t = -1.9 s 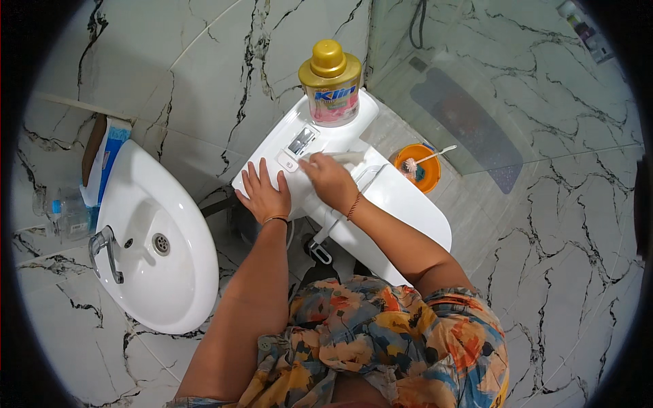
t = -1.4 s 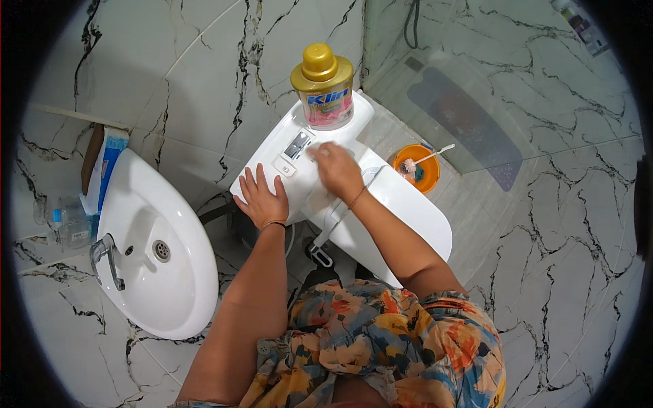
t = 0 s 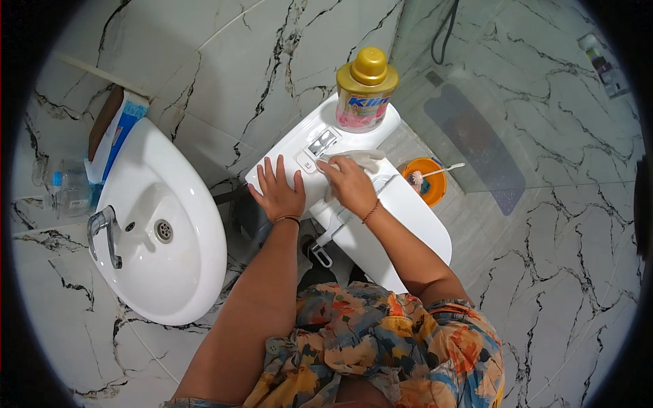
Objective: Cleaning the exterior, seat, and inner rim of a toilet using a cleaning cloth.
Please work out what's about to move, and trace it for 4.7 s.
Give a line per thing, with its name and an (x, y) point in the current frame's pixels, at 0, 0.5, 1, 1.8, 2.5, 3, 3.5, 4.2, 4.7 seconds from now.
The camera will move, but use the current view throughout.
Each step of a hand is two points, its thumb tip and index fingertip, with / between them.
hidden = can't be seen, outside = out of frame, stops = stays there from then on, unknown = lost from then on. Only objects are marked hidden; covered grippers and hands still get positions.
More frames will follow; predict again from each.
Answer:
off-white cleaning cloth: (362, 160) (343, 183) (315, 221) (398, 235) (394, 234) (390, 186) (344, 211) (343, 210) (360, 196)
right hand: (335, 177)/(322, 164) (345, 174)/(332, 160) (319, 226)/(310, 214) (373, 271)/(376, 249) (380, 260)/(377, 244) (382, 199)/(379, 189) (338, 231)/(339, 228) (337, 229)/(338, 227) (345, 213)/(345, 208)

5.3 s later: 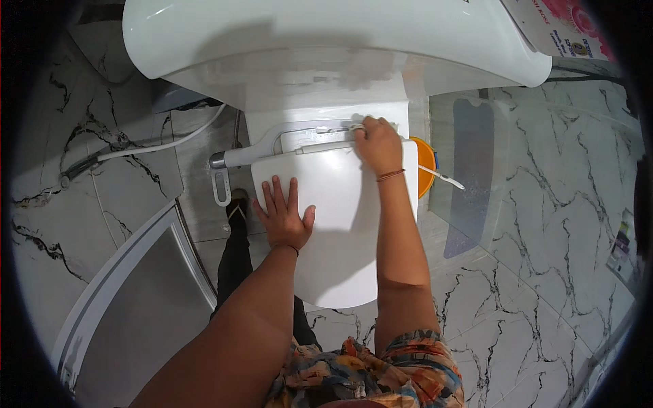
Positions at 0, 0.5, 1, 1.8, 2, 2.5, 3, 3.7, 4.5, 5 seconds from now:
off-white cleaning cloth: (369, 123) (243, 134) (370, 113) (325, 125) (359, 129) (297, 122) (354, 112) (387, 112) (463, 159) (376, 180)
right hand: (356, 131)/(360, 127) (248, 149)/(242, 138) (368, 119)/(368, 118) (315, 145)/(314, 144) (354, 133)/(356, 136) (285, 148)/(285, 147) (341, 123)/(334, 120) (389, 116)/(381, 109) (461, 169)/(465, 155) (340, 198)/(354, 170)

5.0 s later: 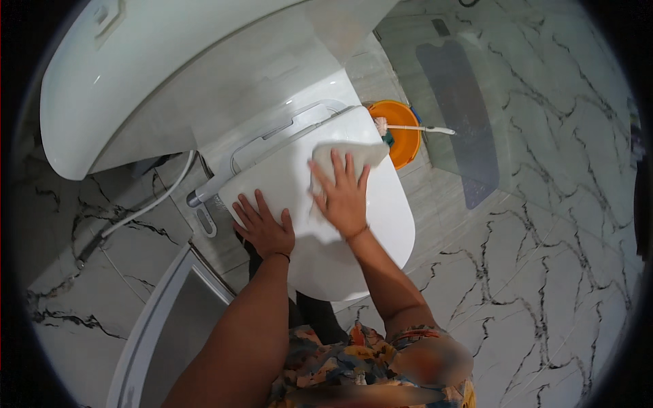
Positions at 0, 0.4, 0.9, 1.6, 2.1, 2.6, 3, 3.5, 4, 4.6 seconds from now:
off-white cleaning cloth: (347, 160) (309, 54) (305, 80) (280, 165) (333, 176) (375, 237) (359, 125) (375, 253) (341, 109) (392, 235)
right hand: (319, 191)/(319, 159) (332, 41)/(375, 23) (312, 71)/(297, 70) (288, 168)/(296, 136) (312, 203)/(318, 172) (352, 253)/(365, 229) (334, 149)/(352, 119) (358, 273)/(368, 250) (321, 122)/(341, 92) (375, 234)/(404, 217)

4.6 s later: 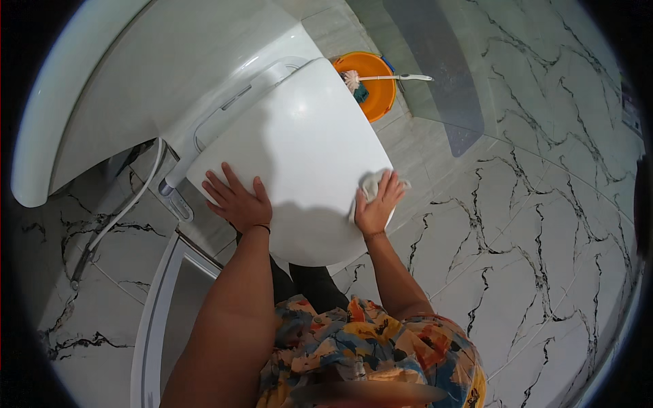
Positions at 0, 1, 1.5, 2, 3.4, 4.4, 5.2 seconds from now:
off-white cleaning cloth: (375, 189) (367, 146) (322, 181) (337, 200) (358, 143) (310, 70) (275, 51)
left hand: (255, 178)/(223, 164) (252, 176)/(219, 163) (245, 175)/(212, 163) (246, 169)/(214, 155) (289, 134)/(269, 108) unknown
right hand: (358, 190)/(386, 169) (352, 154)/(378, 129) (307, 205)/(306, 172) (320, 225)/(325, 194) (351, 148)/(364, 140) (305, 73)/(300, 77) (278, 58)/(286, 45)

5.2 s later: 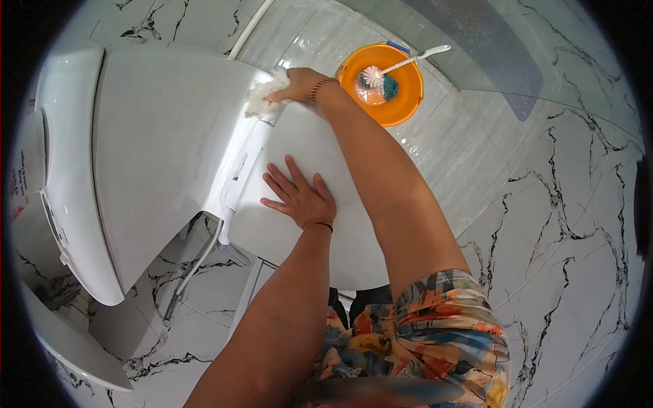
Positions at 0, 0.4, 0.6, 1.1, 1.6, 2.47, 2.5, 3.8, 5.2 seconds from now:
off-white cleaning cloth: (265, 96) (277, 89) (321, 101) (274, 92) (440, 235) (386, 156) (405, 166) (410, 184) (273, 112)
right hand: (268, 105)/(276, 81) (282, 96)/(287, 88) (327, 118)/(329, 115) (280, 106)/(278, 90) (442, 235)/(444, 223) (357, 175)/(370, 144) (371, 185)/(386, 157) (401, 184)/(414, 166) (269, 97)/(277, 86)

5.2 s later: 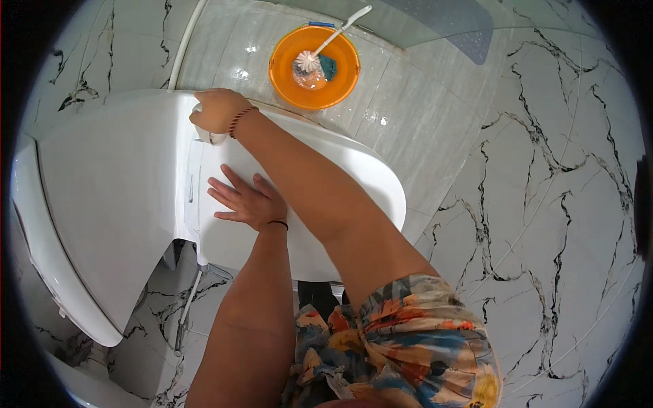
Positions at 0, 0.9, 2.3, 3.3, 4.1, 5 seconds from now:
off-white cleaning cloth: (207, 128) (387, 192) (276, 148) (297, 127) (200, 125) (268, 118)
right hand: (198, 115)/(206, 102) (384, 185)/(394, 170) (267, 177)/(256, 147) (287, 142)/(293, 122) (188, 113)/(195, 97) (272, 164)/(256, 137)

